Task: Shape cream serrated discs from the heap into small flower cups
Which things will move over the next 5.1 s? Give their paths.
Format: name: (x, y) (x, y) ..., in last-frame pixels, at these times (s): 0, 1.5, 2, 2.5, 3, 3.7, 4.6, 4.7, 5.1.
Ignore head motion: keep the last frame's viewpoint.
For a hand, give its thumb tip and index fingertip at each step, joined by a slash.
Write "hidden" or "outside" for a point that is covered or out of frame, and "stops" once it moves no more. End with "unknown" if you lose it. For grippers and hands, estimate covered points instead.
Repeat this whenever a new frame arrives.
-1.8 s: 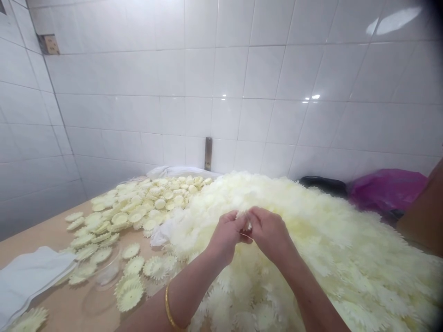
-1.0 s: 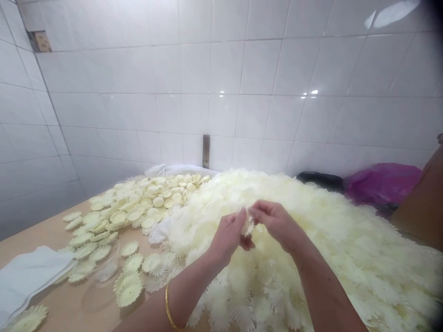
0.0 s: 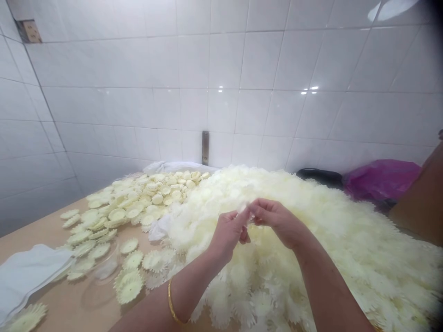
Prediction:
small stack of cream serrated discs: (244, 213) (246, 212) (246, 215) (241, 217) (239, 216) (238, 217) (242, 222) stops
left hand: (251, 208)/(248, 228) (247, 201)/(248, 212) (251, 206)/(249, 220) (249, 217)/(241, 216) (247, 216)/(241, 211) (245, 212)/(242, 210) (248, 213)/(246, 216) (247, 213)/(243, 215) (247, 213)/(240, 219)
right hand: (246, 205)/(253, 217) (248, 198)/(255, 214) (250, 192)/(255, 220) (261, 189)/(264, 209) (286, 183)/(287, 205) (252, 199)/(260, 214) (249, 203)/(255, 216) (254, 199)/(261, 211) (254, 205)/(257, 214)

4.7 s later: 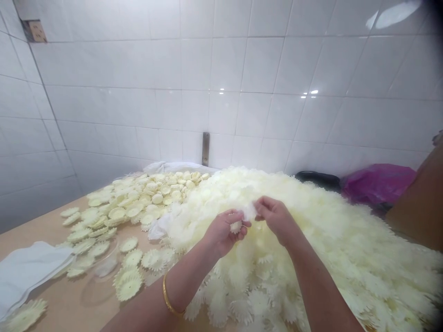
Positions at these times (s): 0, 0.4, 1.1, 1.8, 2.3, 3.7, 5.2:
left hand: (246, 213)/(242, 216) (246, 214)/(239, 220) (246, 220)/(245, 217) (241, 205)/(240, 225) (246, 209)/(250, 216) (251, 212)/(244, 226) (253, 216)/(251, 225)

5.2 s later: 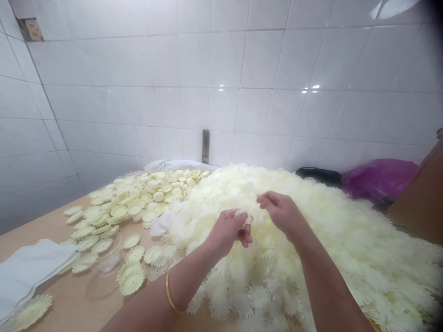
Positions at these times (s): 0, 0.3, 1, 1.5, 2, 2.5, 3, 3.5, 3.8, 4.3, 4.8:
left hand: (253, 212)/(251, 221) (251, 211)/(241, 223) (250, 209)/(245, 224) (249, 213)/(250, 218) (253, 214)/(245, 223) (252, 212)/(247, 224) (253, 211)/(253, 220) (252, 210)/(243, 225) (242, 201)/(250, 226) (251, 213)/(250, 218) (247, 204)/(240, 222)
right hand: (260, 197)/(260, 207) (247, 203)/(250, 215) (248, 203)/(250, 216) (265, 198)/(264, 205) (248, 205)/(254, 217) (252, 202)/(251, 212) (260, 196)/(271, 211) (248, 205)/(250, 211) (241, 212)/(246, 220) (255, 201)/(261, 214) (262, 197)/(264, 210)

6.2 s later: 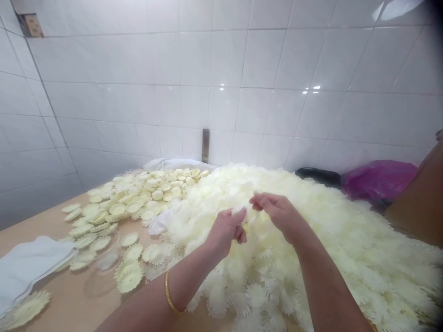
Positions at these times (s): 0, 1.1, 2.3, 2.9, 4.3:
left hand: (248, 207)/(242, 220) (251, 217)/(243, 219) (245, 204)/(236, 218) (238, 199)/(245, 215) (238, 198)/(239, 221)
right hand: (254, 192)/(251, 206) (272, 194)/(271, 198) (243, 201)/(246, 212) (242, 206)/(248, 212) (240, 211)/(243, 215)

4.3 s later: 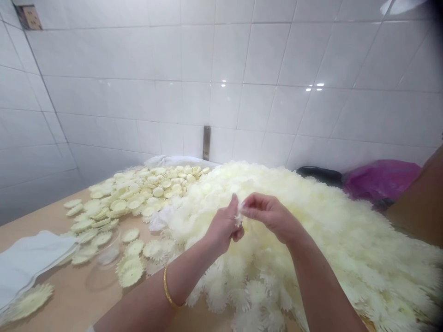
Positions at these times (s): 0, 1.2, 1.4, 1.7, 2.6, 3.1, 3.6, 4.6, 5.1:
small stack of cream serrated discs: (238, 216) (240, 213) (244, 211) (243, 212) (246, 212) (248, 211) (244, 211) stops
left hand: (239, 196)/(240, 219) (259, 217)/(245, 223) (260, 214)/(251, 223) (250, 205)/(242, 221) (252, 205)/(243, 222) (248, 203)/(252, 217) (246, 204)/(238, 212) (250, 205)/(244, 214) (245, 199)/(250, 210)
right hand: (241, 209)/(244, 212) (245, 209)/(249, 219) (245, 205)/(258, 219) (266, 191)/(276, 207) (250, 201)/(249, 214) (249, 204)/(252, 212) (261, 195)/(264, 205) (242, 205)/(250, 214) (241, 195)/(248, 216)

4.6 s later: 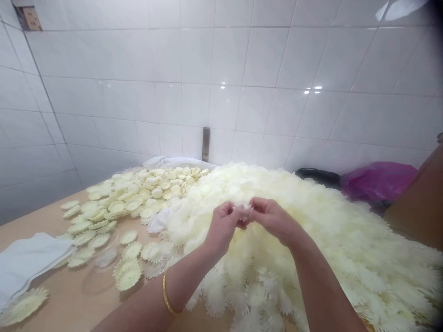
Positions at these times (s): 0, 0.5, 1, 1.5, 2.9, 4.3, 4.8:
left hand: (249, 207)/(243, 216) (245, 200)/(249, 211) (241, 199)/(241, 212) (253, 214)/(244, 219) (254, 213)/(251, 223) (248, 205)/(248, 216) (248, 206)/(248, 219)
right hand: (241, 206)/(249, 216) (241, 196)/(247, 217) (240, 203)/(247, 213) (264, 189)/(265, 201) (266, 194)/(270, 206) (254, 202)/(251, 209) (245, 205)/(249, 214)

